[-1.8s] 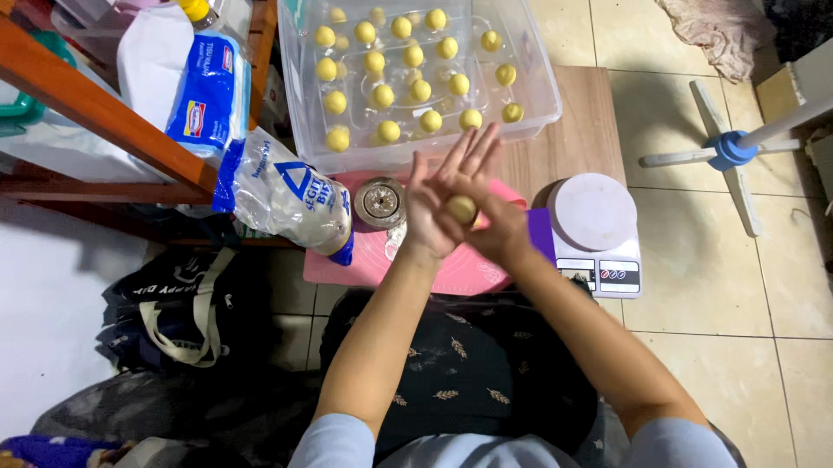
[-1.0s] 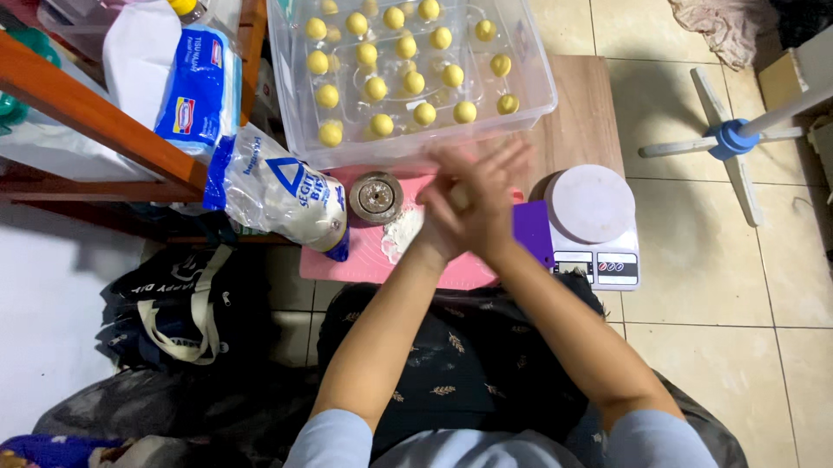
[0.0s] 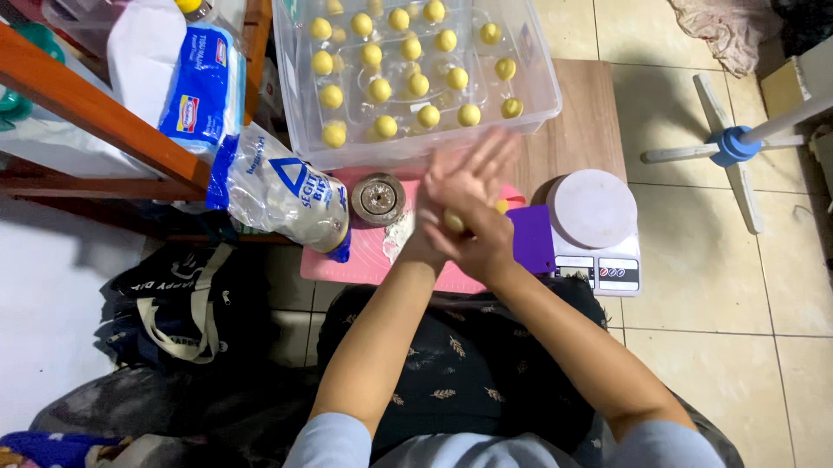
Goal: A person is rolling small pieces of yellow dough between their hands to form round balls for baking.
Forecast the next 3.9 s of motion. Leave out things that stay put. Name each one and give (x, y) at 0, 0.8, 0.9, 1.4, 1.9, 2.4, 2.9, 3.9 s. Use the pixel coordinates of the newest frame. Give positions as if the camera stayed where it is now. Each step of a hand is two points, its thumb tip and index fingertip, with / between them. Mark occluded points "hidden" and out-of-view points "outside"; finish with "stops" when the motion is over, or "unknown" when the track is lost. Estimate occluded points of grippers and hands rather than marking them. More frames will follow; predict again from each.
yellow dough ball: (454, 220) (451, 198) (456, 199) (495, 170) (493, 175) (487, 169) (486, 173) (509, 152)
left hand: (430, 146)/(496, 126) (395, 131)/(472, 105) (403, 136)/(473, 109) (477, 151)/(493, 152) (485, 159)/(503, 161) (482, 156)/(488, 144) (477, 143)/(488, 147) (499, 146)/(505, 114)
right hand: (428, 217)/(444, 180) (452, 219)/(469, 166) (448, 222)/(464, 171) (491, 178)/(501, 147) (502, 169)/(502, 152) (513, 167)/(537, 135) (492, 173)/(501, 166) (507, 164)/(513, 147)

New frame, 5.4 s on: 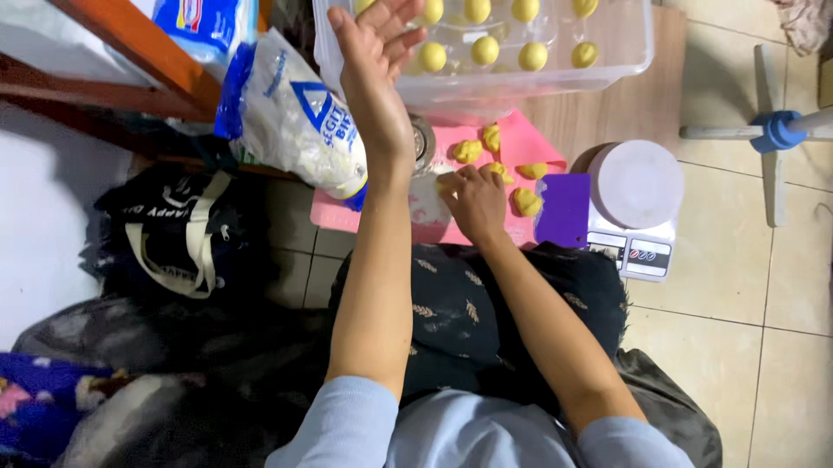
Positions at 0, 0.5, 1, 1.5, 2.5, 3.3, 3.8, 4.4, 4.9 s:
yellow dough ball: (446, 186) (521, 116) outside outside hidden hidden outside stops
yellow dough ball: (496, 173) (496, 173) (496, 173) (496, 173) (478, 163) (526, 147) hidden hidden hidden
left hand: (337, 25)/outside (353, 2)/outside (388, 4)/outside (392, 2)/outside (413, 35)/(461, 21) (525, 74)/(581, 65) (462, 88)/(523, 63) (487, 90)/(548, 82) (533, 106)/(575, 104)
right hand: (445, 189)/(443, 179) (540, 116)/(529, 115) outside outside (467, 161)/(476, 152) (593, 159)/(570, 147) (494, 159)/(495, 131) (500, 157)/(502, 143) (530, 137)/(534, 123)

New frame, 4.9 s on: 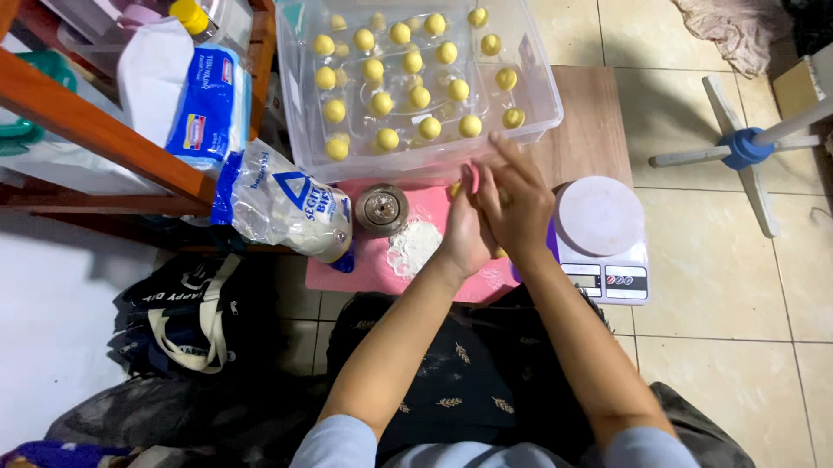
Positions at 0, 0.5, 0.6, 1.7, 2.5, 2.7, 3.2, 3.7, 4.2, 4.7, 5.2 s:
yellow dough ball: hidden hidden hidden (453, 207) (459, 198) (452, 203) (472, 205) (491, 206) (465, 222) (467, 221) (484, 207)
left hand: (464, 160)/(499, 153) (435, 147)/(497, 135) (463, 153)/(527, 151) (432, 156)/(490, 129) (411, 145)/(478, 119) (430, 144)/(485, 125) (437, 155)/(499, 136) (465, 162)/(497, 166) (426, 162)/(497, 133) (423, 156)/(490, 125) (446, 160)/(514, 147)
right hand: (467, 184)/(468, 173) (439, 212)/(441, 200) (451, 197)/(456, 185) (453, 212)/(456, 160) (460, 205)/(480, 179) (490, 193)/(502, 167) (432, 217)/(432, 205) (445, 220)/(455, 198) (444, 229)/(464, 199) (460, 192)/(510, 177) (448, 225)/(467, 185)

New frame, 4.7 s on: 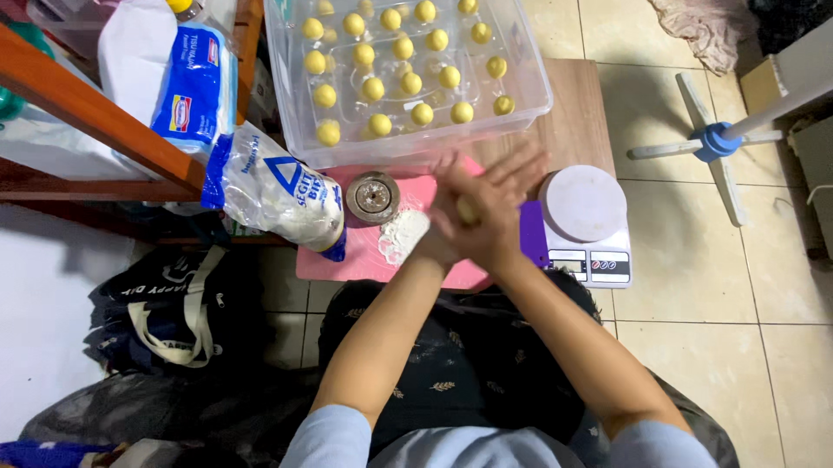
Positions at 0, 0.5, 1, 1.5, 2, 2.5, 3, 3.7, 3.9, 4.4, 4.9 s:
yellow dough ball: (467, 209) (483, 195) (459, 218) (471, 198) (466, 198) (449, 216) (479, 192) (460, 203) (473, 192) (459, 220) (482, 196)
left hand: (423, 146)/(488, 117) (444, 151)/(510, 139) (422, 149)/(490, 126) (418, 150)/(482, 128) (415, 148)/(477, 124) (413, 143)/(473, 118) (427, 158)/(487, 131) (452, 156)/(510, 139) (435, 147)/(493, 135) (445, 157)/(499, 131) (419, 151)/(483, 126)
right hand: (457, 183)/(507, 168) (447, 215)/(466, 175) (429, 220)/(444, 186) (432, 192)/(456, 152) (446, 202)/(458, 171) (424, 215)/(438, 179) (443, 196)/(457, 162) (428, 220)/(442, 182) (442, 207)/(457, 173) (427, 220)/(441, 182) (439, 195)/(460, 157)

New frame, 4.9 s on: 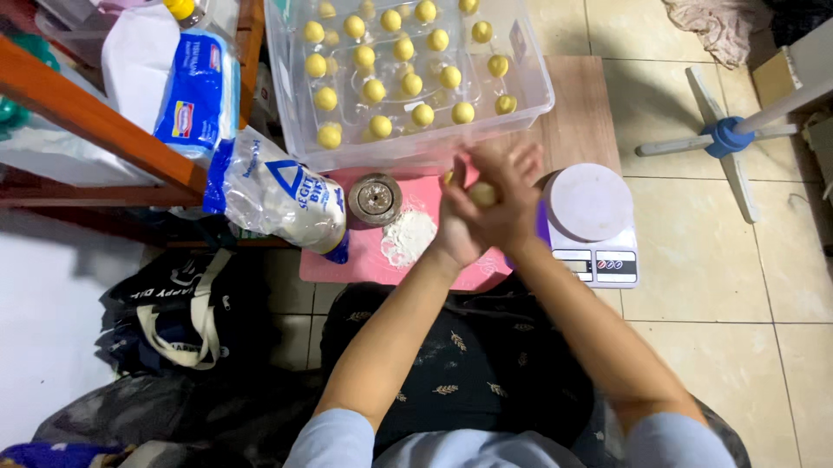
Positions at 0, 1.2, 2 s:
yellow dough ball: (482, 194) (471, 196) (459, 199)
left hand: (418, 148)/(482, 121) (420, 148)/(482, 125) (416, 140)/(478, 104)
right hand: (438, 193)/(459, 154) (443, 198)/(454, 167) (449, 222)/(456, 168)

